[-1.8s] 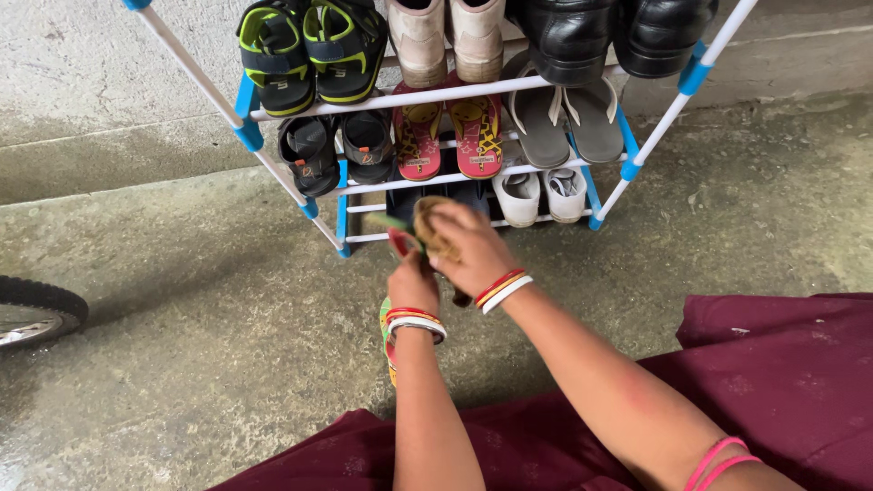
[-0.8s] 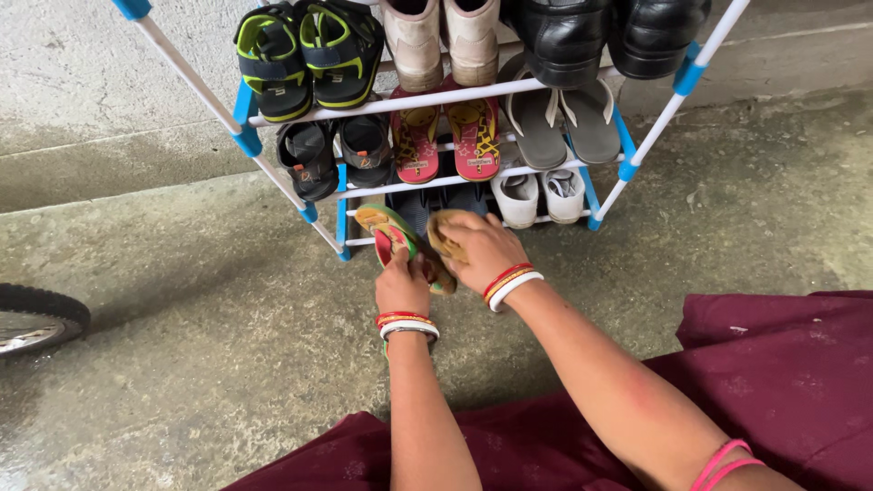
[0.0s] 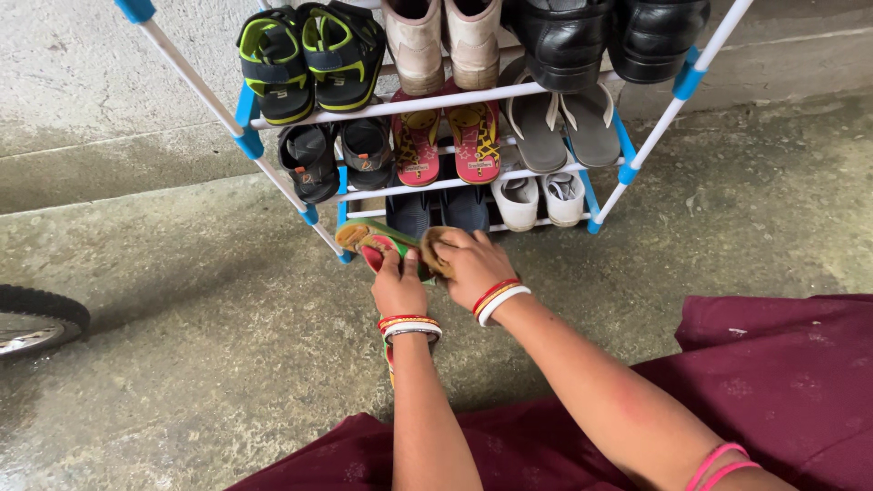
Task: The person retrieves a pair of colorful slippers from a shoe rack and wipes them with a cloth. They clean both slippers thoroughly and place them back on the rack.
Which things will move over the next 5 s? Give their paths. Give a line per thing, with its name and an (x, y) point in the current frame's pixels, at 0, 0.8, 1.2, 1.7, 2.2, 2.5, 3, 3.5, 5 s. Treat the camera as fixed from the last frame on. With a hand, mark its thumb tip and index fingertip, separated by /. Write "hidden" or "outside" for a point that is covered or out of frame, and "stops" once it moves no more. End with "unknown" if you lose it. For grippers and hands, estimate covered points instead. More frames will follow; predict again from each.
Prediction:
yellow flip-flop with green strap: (383, 245) (385, 252) (400, 246) (391, 253) (393, 267) (394, 264) (394, 260) (398, 257) (380, 250)
brown cloth: (435, 251) (468, 275) (472, 248) (441, 226) (441, 231) (464, 217) (488, 215) (483, 218) (418, 276)
left hand: (411, 252)/(401, 253) (379, 249)/(388, 242) (429, 245)/(428, 241) (419, 242)/(421, 238) (425, 247)/(423, 244) (410, 246)/(415, 247) (404, 245)/(410, 242) (393, 244)/(405, 244) (347, 257)/(365, 242)
right hand: (446, 279)/(436, 246) (452, 272)/(452, 241) (463, 243)/(473, 204) (455, 251)/(439, 217) (449, 256)/(446, 227) (465, 238)/(469, 206) (484, 229)/(492, 198) (480, 235)/(485, 204) (435, 303)/(413, 259)

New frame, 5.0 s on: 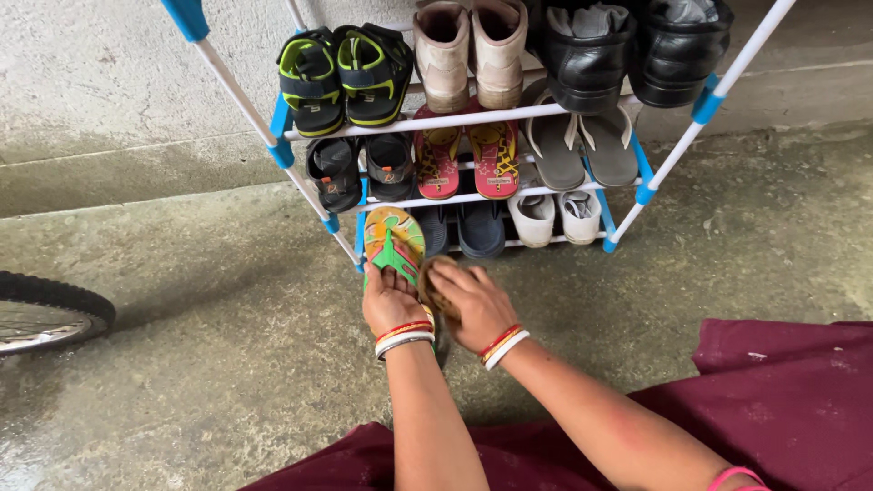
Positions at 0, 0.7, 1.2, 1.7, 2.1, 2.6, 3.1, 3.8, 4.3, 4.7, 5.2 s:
yellow flip-flop with green strap: (397, 259) (400, 248) (411, 251) (413, 254) (423, 254) (416, 261) (418, 255) (420, 250) (442, 245) (453, 251) (435, 250)
brown cloth: (435, 286) (428, 269) (454, 251) (456, 258) (466, 244) (481, 236) (497, 221) (480, 234) (476, 226) (491, 221) (514, 229)
left hand: (365, 266)/(383, 251) (372, 257)/(389, 239) (394, 258)/(398, 247) (396, 252)/(408, 244) (399, 254)/(410, 244) (426, 242)/(428, 236) (458, 248)/(445, 246) (463, 267)/(463, 258) (490, 277)/(491, 273) (497, 279)/(494, 277) (471, 271)/(468, 262)
right hand: (451, 314)/(431, 270) (442, 291)/(424, 250) (446, 273)/(453, 229) (447, 276)/(458, 240) (455, 255)/(476, 221) (469, 246)/(491, 216) (489, 232)/(500, 209) (479, 253)/(469, 222) (482, 250)/(469, 224) (493, 242)/(485, 212) (516, 254)/(511, 226)

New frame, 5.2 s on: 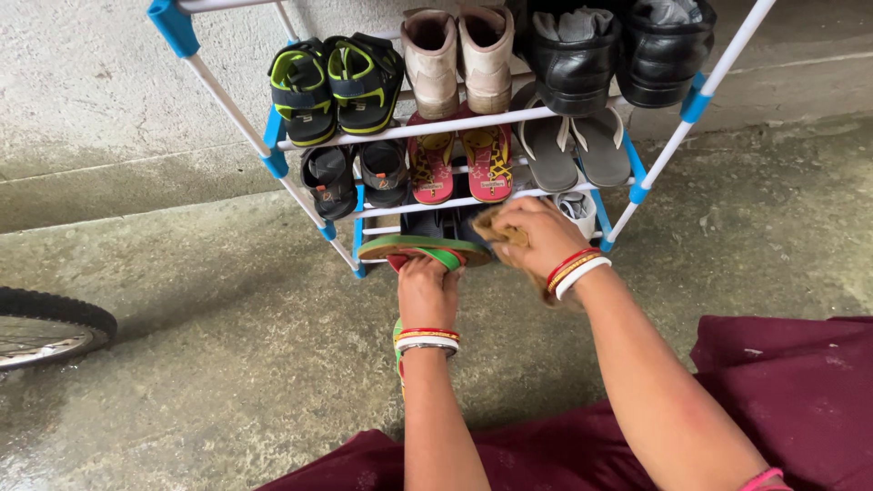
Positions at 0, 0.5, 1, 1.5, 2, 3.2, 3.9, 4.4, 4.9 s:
yellow flip-flop with green strap: (423, 251) (405, 247) (392, 248) (382, 255) (399, 263) (434, 255) (420, 246) (412, 244) (419, 255)
brown cloth: (501, 229) (499, 228) (495, 220) (502, 218) (499, 222) (508, 208) (449, 243) (444, 248) (457, 249)
left hand: (459, 271)/(456, 263) (446, 258)/(440, 251) (437, 248)/(425, 241) (413, 244)/(408, 240) (408, 245)/(408, 239) (427, 249)/(431, 256) (413, 253)/(417, 253) (385, 256)/(405, 243) (409, 241)/(434, 238)
right hand: (503, 254)/(498, 226) (495, 240)/(493, 212) (492, 230)/(491, 202) (497, 222)/(500, 195) (497, 234)/(500, 212) (502, 215)/(514, 192) (453, 264)/(451, 238) (442, 265)/(446, 238) (453, 253)/(460, 224)

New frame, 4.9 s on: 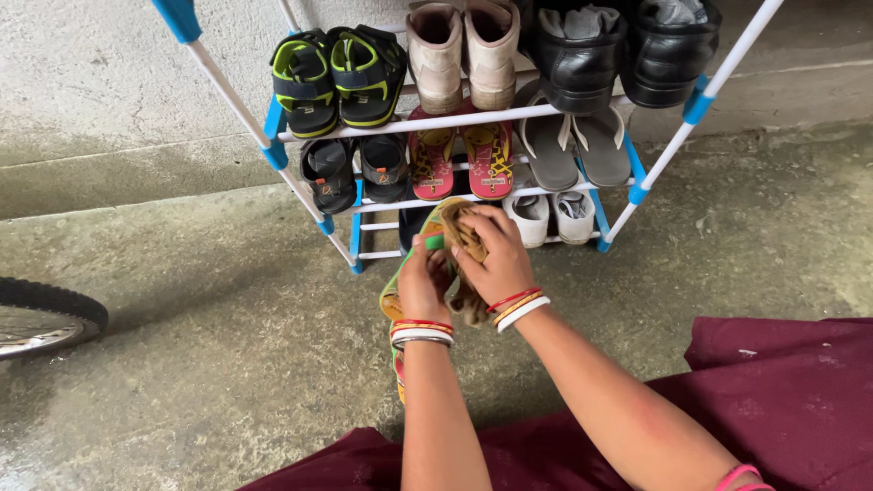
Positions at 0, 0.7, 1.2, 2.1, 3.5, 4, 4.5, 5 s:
yellow flip-flop with green strap: (424, 252) (398, 238) (401, 243) (369, 250) (390, 256) (379, 261) (395, 283) (416, 302)
brown cloth: (464, 247) (445, 271) (450, 273) (432, 275) (454, 293) (442, 300) (470, 369) (489, 390)
left hand: (414, 239)/(439, 236) (380, 253)/(392, 238) (384, 259)/(393, 244) (350, 268)/(360, 251) (370, 273)/(382, 259) (361, 276)/(371, 261) (376, 283)/(386, 275) (411, 300)/(414, 296)
right hand: (459, 251)/(468, 222) (436, 277)/(442, 249) (441, 277)/(446, 250) (439, 293)/(432, 269) (448, 299)/(442, 278) (436, 311)/(434, 286) (467, 380)/(465, 358) (479, 395)/(470, 373)

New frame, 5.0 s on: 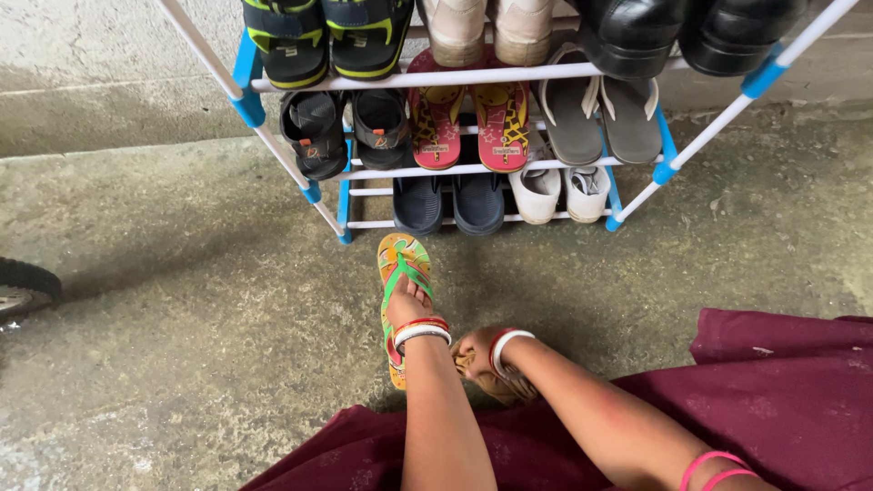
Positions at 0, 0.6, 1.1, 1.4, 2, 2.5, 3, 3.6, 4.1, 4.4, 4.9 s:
yellow flip-flop with green strap: (405, 277) (390, 256) (367, 242) (357, 221) (369, 202) (374, 203) (375, 194) (379, 196) stops
yellow flip-flop with green strap: (396, 355) (396, 355) (396, 355) (396, 355) (396, 355) (396, 355) (396, 355) (396, 355) (396, 355) (396, 355) (398, 324)
brown cloth: (480, 371) (490, 355) (490, 355) (490, 355) (490, 355) (490, 355) (490, 355) (490, 355) (490, 355) (472, 361) (482, 347)
navy blue slipper: (417, 205) (417, 205) (417, 205) (417, 205) (417, 205) (422, 207) (440, 202) stops
left hand: (401, 274)/(403, 270) (398, 254)/(414, 248) (394, 238)/(392, 235) (379, 256)/(356, 256) (392, 227)/(370, 231) (401, 234)/(371, 237) (394, 232)/(375, 223) (394, 233)/(375, 221) (364, 264)/(355, 260) (382, 291)/(377, 289) (410, 318)/(407, 319)
right hand: (471, 377)/(461, 353) (412, 276)/(417, 252) (395, 242)/(395, 231) (388, 217)/(389, 208) (385, 193)/(386, 182) (412, 177)/(416, 164) (433, 152)/(440, 137) (432, 147)/(443, 130) (436, 253)/(434, 235) (453, 371)/(437, 341) (497, 395)/(460, 355)

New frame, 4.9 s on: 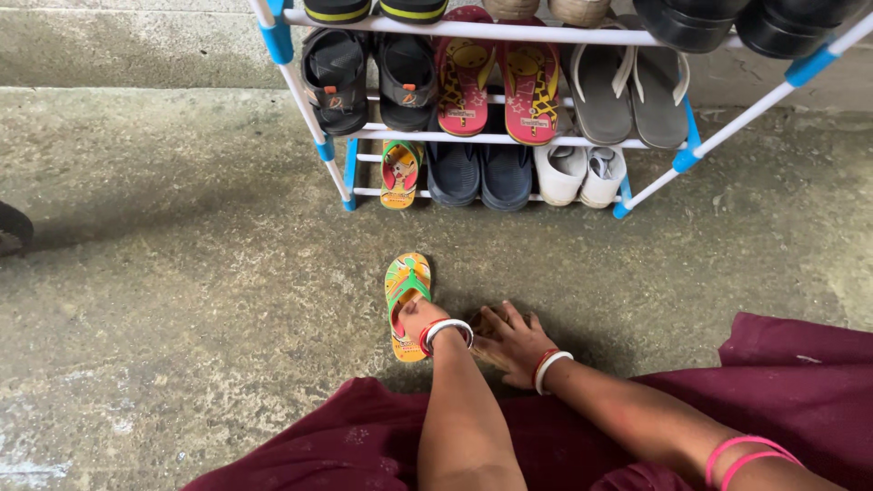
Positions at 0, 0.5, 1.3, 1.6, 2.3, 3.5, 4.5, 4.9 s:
yellow flip-flop with green strap: (408, 306) (404, 310) (469, 199) (488, 176) (518, 171) (542, 161) (603, 147) (535, 128)
brown cloth: (488, 334) (482, 337) (508, 195) (553, 171) (550, 138) (579, 153) (575, 154) (516, 185)
left hand: (417, 300)/(412, 302) (409, 287)/(405, 286) (452, 194)/(451, 190) (467, 172)/(455, 152) (517, 179)/(507, 159) (433, 174)/(476, 140) (480, 163)/(485, 115) (387, 182)/(426, 123)
right hand: (508, 382)/(471, 340) (493, 364)/(467, 346) (514, 238)/(502, 197) (554, 195)/(561, 151) (560, 170)/(571, 125) (582, 156)/(603, 110) (582, 161)/(601, 114) (531, 212)/(529, 173)

